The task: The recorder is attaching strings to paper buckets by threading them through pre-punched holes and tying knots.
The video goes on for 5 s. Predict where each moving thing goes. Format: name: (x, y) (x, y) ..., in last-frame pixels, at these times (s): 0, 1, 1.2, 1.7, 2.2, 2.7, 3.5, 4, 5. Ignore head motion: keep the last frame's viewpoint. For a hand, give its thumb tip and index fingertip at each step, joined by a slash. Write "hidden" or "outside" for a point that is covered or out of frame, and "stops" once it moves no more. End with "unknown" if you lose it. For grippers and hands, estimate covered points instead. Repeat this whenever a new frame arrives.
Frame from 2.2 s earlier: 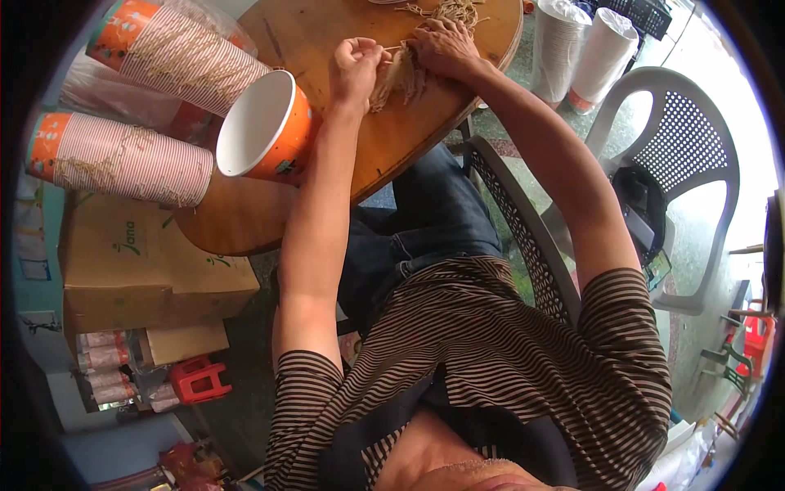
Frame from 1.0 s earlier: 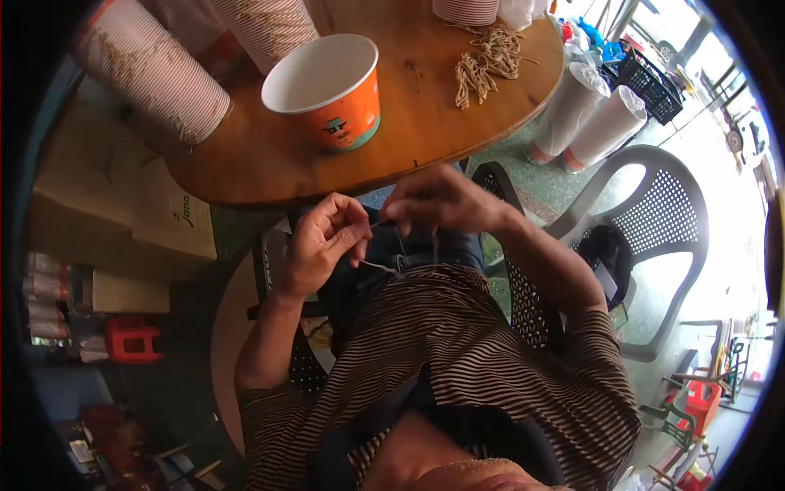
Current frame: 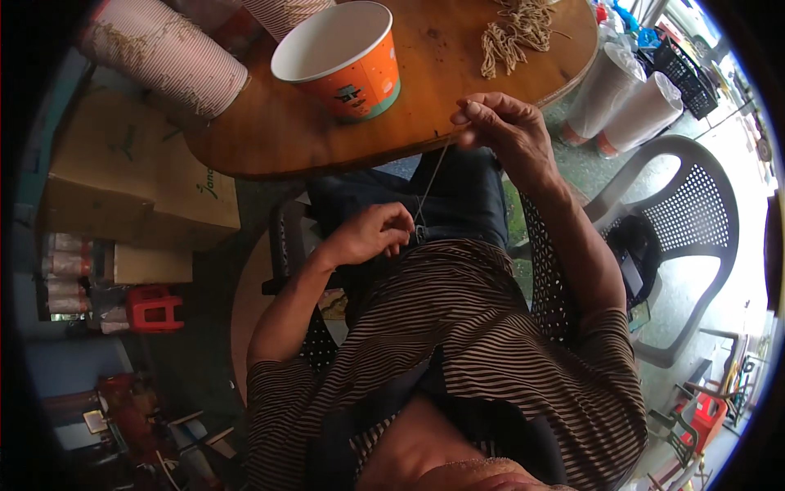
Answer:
orange paper bucket: (340, 63) (327, 98) (331, 97) (349, 93) (346, 94) (356, 95) (350, 93) (347, 94) (354, 96)
left hand: (409, 234)/(409, 230) (275, 137)/(281, 128) (282, 137)/(302, 113) (377, 127)/(372, 108) (382, 131)/(377, 103) (387, 131)/(415, 104) (396, 123)/(392, 119) (399, 124)/(393, 119) (393, 137)/(388, 90)
right hand: (475, 108)/(461, 105) (420, 118)/(418, 106) (421, 120)/(421, 108) (418, 125)/(418, 105) (410, 131)/(413, 111) (418, 133)/(426, 123) (420, 140)/(418, 120) (418, 138)/(422, 125) (418, 122)/(410, 126)

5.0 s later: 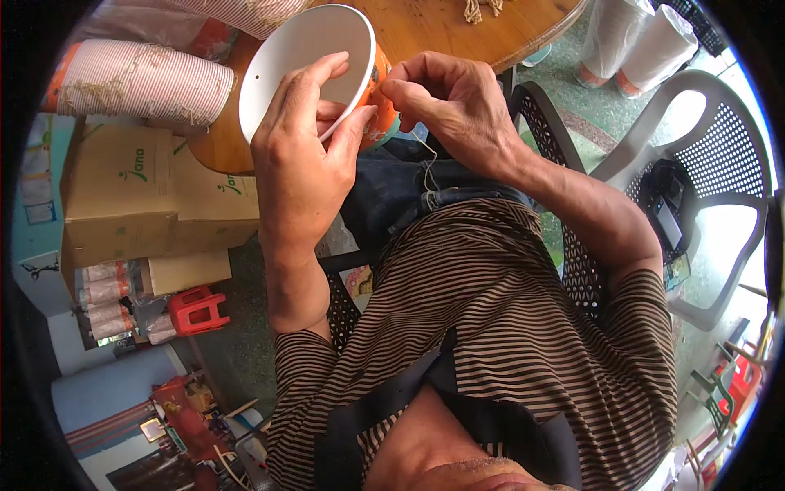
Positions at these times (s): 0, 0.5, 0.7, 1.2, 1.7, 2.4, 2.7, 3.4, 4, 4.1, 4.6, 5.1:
orange paper bucket: (319, 76) (318, 76) (319, 77) (318, 74) (320, 74) (324, 78) (324, 79) (329, 95) (315, 93) (313, 94) (296, 91) (296, 91)
piece of tan string: (426, 145) (429, 145) (429, 145) (431, 147) (436, 155) (424, 147) (427, 142) (414, 131) (379, 129) (375, 130) (367, 110) (356, 87)
left hand: (369, 109)/(347, 61) (371, 107)/(350, 63) (371, 107)/(349, 62) (371, 105)/(351, 65) (364, 97)/(360, 68) (359, 72)/(362, 68) (355, 70)/(358, 65) (310, 78)/(319, 82) (297, 80)/(309, 68) (318, 77)/(324, 64) (264, 35)/(280, 31) (305, 20)/(311, 18)
right hand: (392, 87)/(389, 92) (392, 82)/(389, 88) (390, 82)/(387, 90) (388, 84)/(385, 86) (388, 93)/(385, 91) (385, 87)/(386, 85) (385, 86)/(381, 75) (362, 84)/(356, 53) (335, 74)/(343, 81) (331, 76)/(342, 84) (326, 58)/(338, 33) (342, 58)/(350, 56)

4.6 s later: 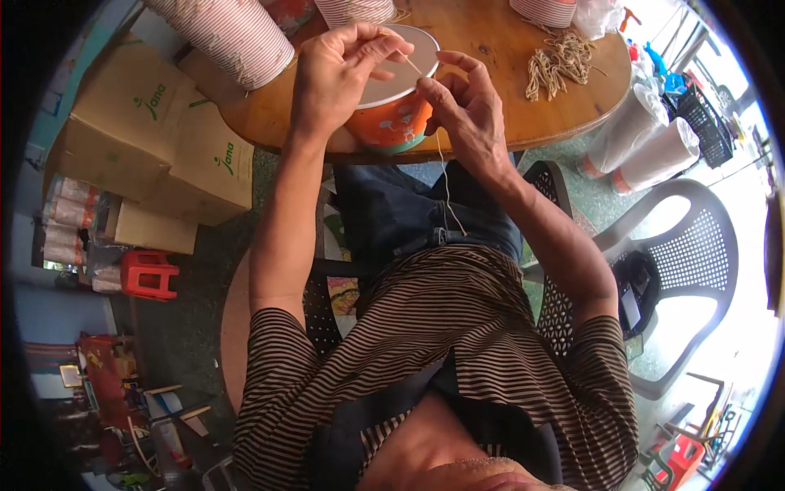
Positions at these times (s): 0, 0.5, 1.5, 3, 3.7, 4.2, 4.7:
orange paper bucket: (392, 92) (392, 92) (392, 92) (360, 108) (394, 70) (388, 61) (388, 61)
piece of tan string: (439, 137) (438, 115) (464, 98) (452, 118) (456, 104) (454, 112) (455, 111)
left hand: (394, 34)/(402, 38) (427, 41)/(429, 42) (442, 57)/(442, 65) (438, 72)/(438, 67) (443, 28)/(448, 30) (424, 41)/(426, 40) (425, 38)/(419, 34)
right hand: (427, 80)/(437, 64) (441, 87)/(441, 87) (465, 79)/(460, 69) (458, 67)/(449, 69) (443, 41)/(447, 45) (428, 52)/(432, 51) (437, 53)/(439, 57)

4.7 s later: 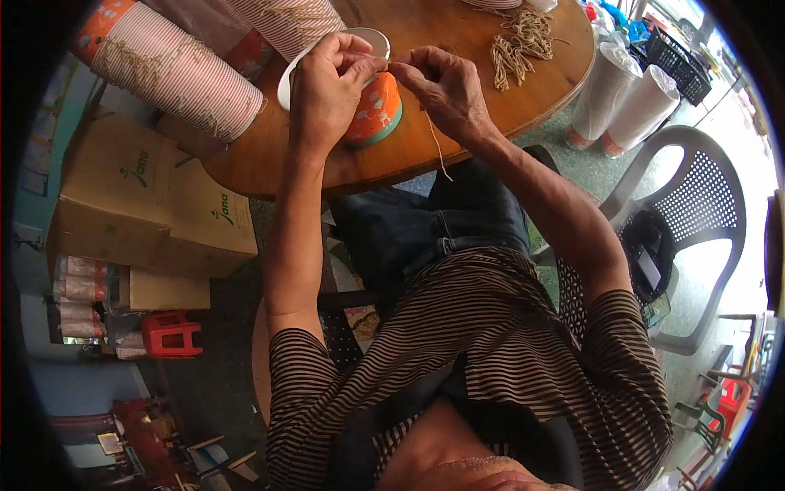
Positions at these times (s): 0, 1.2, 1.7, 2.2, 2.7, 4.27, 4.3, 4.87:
orange paper bucket: (350, 88) (350, 88) (350, 88) (350, 88) (350, 88) (350, 88) (350, 88) (371, 85)
piece of tan string: (429, 122) (430, 123) (428, 122) (424, 123) (422, 121) (478, 103) (478, 103) (477, 95)
left hand: (381, 56)/(374, 53) (381, 64)/(381, 72) (388, 61)/(384, 69) (387, 61)/(382, 68) (376, 61)/(382, 56) (421, 70)/(418, 53) (427, 70)/(422, 55) (399, 72)/(396, 63)
right hand: (397, 68)/(400, 70) (396, 81)/(391, 75) (405, 71)/(393, 87) (402, 72)/(391, 89) (398, 74)/(390, 88) (456, 53)/(444, 59) stops

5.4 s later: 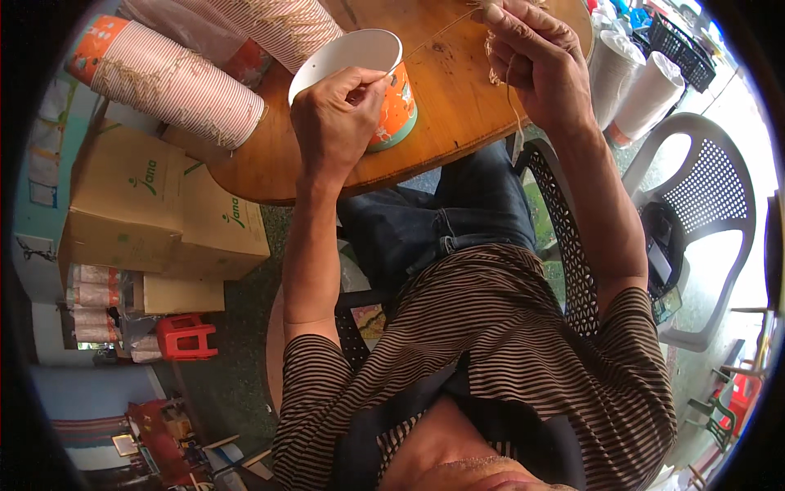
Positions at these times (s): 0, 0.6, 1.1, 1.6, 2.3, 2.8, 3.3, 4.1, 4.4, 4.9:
orange paper bucket: (362, 88) (331, 94) (325, 94) (354, 80) (322, 121) (326, 116) (322, 121) (318, 122) (318, 122) (323, 119)
piece of tan string: (478, 18) (456, 25) (459, 24) outside (404, 55) (370, 85) (371, 103) (367, 110) (369, 105) (375, 102)
left hand: (384, 78)/(381, 75) (299, 97)/(303, 87) (444, 112)/(441, 95) (352, 90)/(371, 67) (297, 142)/(306, 120) (335, 133)/(331, 125) (339, 133)/(332, 114) (350, 141)/(341, 143) (351, 139)/(341, 145) (340, 133)/(322, 115)
right hand: (542, 28)/(515, 29) (637, 32)/outside unknown

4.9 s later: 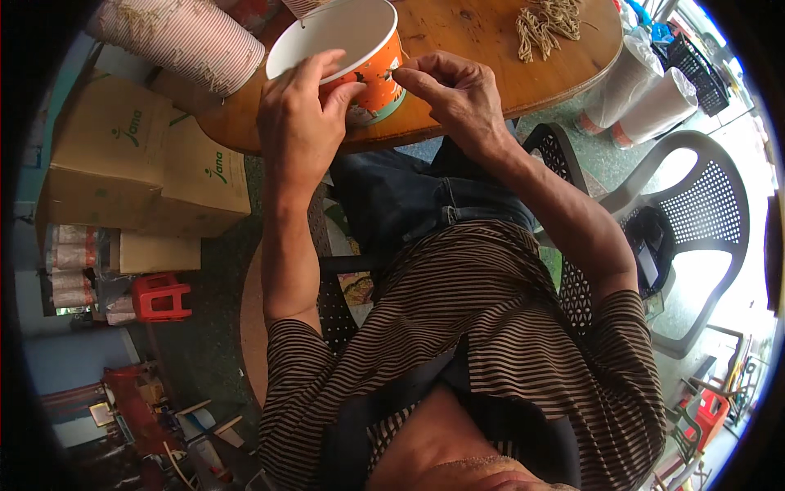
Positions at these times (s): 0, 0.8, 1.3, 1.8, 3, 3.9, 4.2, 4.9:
orange paper bucket: (342, 60) (323, 76) (323, 76) (325, 76) (327, 78) (324, 81) (326, 82) (339, 87)
piece of tan string: (402, 52) (379, 57) (379, 58) (378, 60) (373, 57) (378, 61) (341, 57) hidden
left hand: (358, 79)/(341, 56) (360, 86)/(346, 61) (361, 87)/(347, 62) (359, 87)/(348, 63) (354, 60)/(358, 56) (335, 57)/(335, 61) (318, 51)/(324, 54) (371, 45)/(378, 15)
right hand: (401, 76)/(402, 81) (382, 76)/(382, 79) (380, 74)/(379, 76) (377, 74)/(376, 75) (372, 75)/(372, 69) (383, 72)/(378, 29) (364, 72)/(361, 48) (369, 31)/(354, 31)

